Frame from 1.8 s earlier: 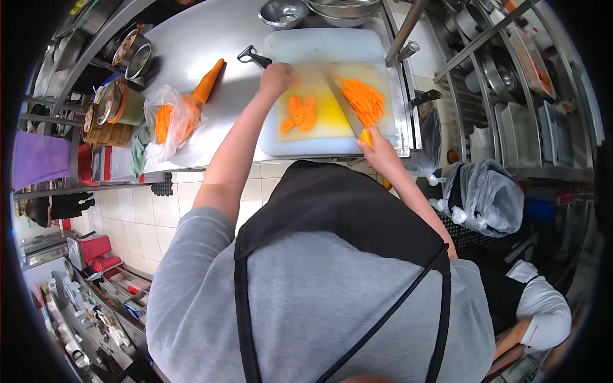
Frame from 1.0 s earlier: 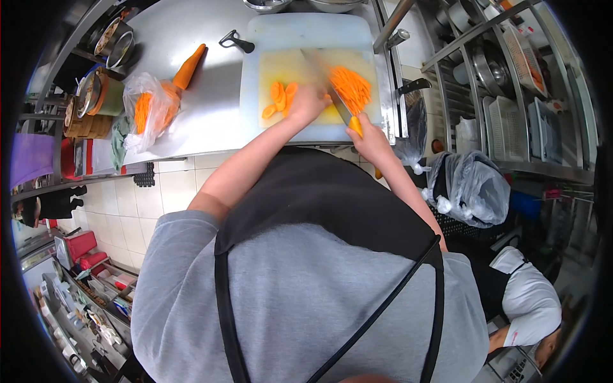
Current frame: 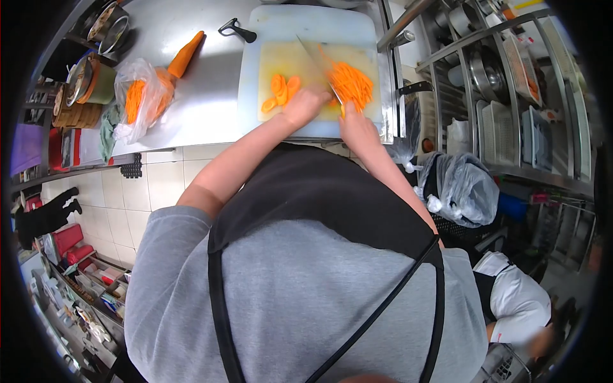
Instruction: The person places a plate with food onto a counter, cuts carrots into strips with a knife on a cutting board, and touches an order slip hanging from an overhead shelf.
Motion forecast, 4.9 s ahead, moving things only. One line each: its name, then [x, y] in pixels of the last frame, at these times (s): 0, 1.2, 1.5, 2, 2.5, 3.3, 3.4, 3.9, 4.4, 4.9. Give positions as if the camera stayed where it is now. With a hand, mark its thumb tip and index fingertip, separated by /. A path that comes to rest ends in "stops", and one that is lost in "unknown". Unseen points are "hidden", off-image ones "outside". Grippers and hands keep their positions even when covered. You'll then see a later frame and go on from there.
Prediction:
knife with yellow handle: [329, 82] [323, 78] [322, 79] [321, 79] [325, 86] [321, 85] [319, 91] [329, 86] stops
second stack of carrot slices: [279, 86] [279, 86] [279, 86] [279, 86] [279, 86] [279, 86] [279, 86] [279, 88] [306, 91] [324, 96]
left hand: [321, 101]/[327, 98] [322, 102]/[327, 99] [322, 102]/[327, 99] [320, 103]/[327, 99] [321, 104]/[325, 100] [286, 83]/[295, 73] [272, 80]/[284, 67] [270, 93]/[278, 79] [302, 99]/[305, 82] [323, 103]/[328, 88]

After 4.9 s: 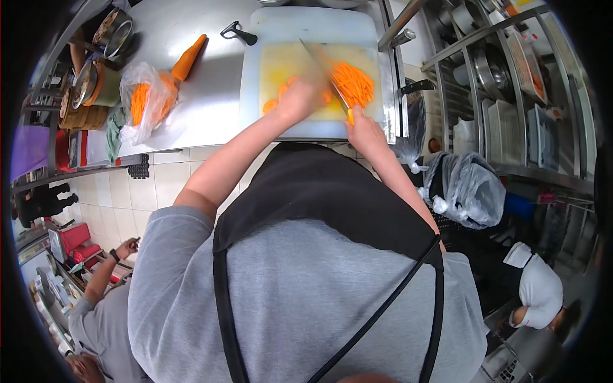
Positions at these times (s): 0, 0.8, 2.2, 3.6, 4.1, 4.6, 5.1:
knife with yellow handle: [333, 87] [335, 87] [326, 80] [323, 83] [318, 78] stops
left hand: [323, 103]/[327, 88] [319, 89]/[323, 83] [324, 95]/[325, 94] [321, 95]/[323, 94] stops
right hand: [347, 122]/[357, 116] [349, 120]/[357, 117] [340, 117]/[349, 111] [336, 118]/[345, 113] [331, 112]/[342, 106] stops

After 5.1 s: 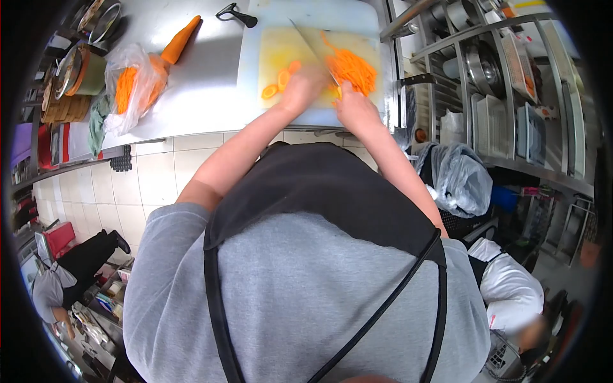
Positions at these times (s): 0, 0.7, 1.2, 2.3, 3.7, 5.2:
left hand: [322, 83]/[324, 82] [321, 82]/[323, 79] [319, 81]/[321, 79] [323, 83]/[324, 81] [378, 53]/[378, 27] [183, 280]/[183, 280]
right hand: [338, 100]/[347, 94] [337, 102]/[347, 96] [336, 101]/[345, 93] [343, 98]/[348, 95] [352, 103]/[361, 91] [131, 222]/[124, 217]

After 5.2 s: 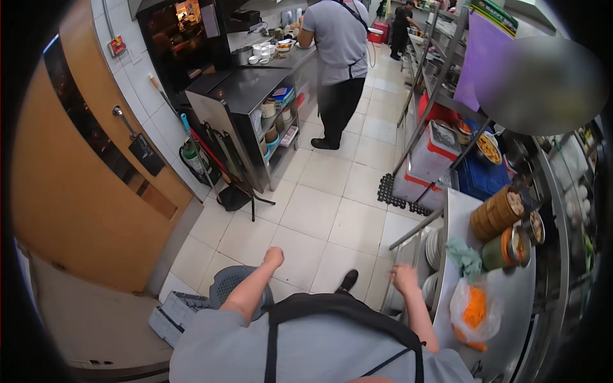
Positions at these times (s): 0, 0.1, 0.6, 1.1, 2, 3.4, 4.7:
left hand: [284, 260]/[283, 257] [278, 246]/[277, 246] [270, 229]/[268, 228] [279, 135]/[279, 135] [293, 63]/[293, 61] [278, 6]/[279, 4] [286, 10]/[284, 8]
right hand: [385, 277]/[391, 268] [381, 248]/[385, 240] [361, 152]/[361, 147] [351, 109]/[354, 108] [316, 61]/[316, 60] [310, 32]/[309, 32] [312, 43]/[311, 46]

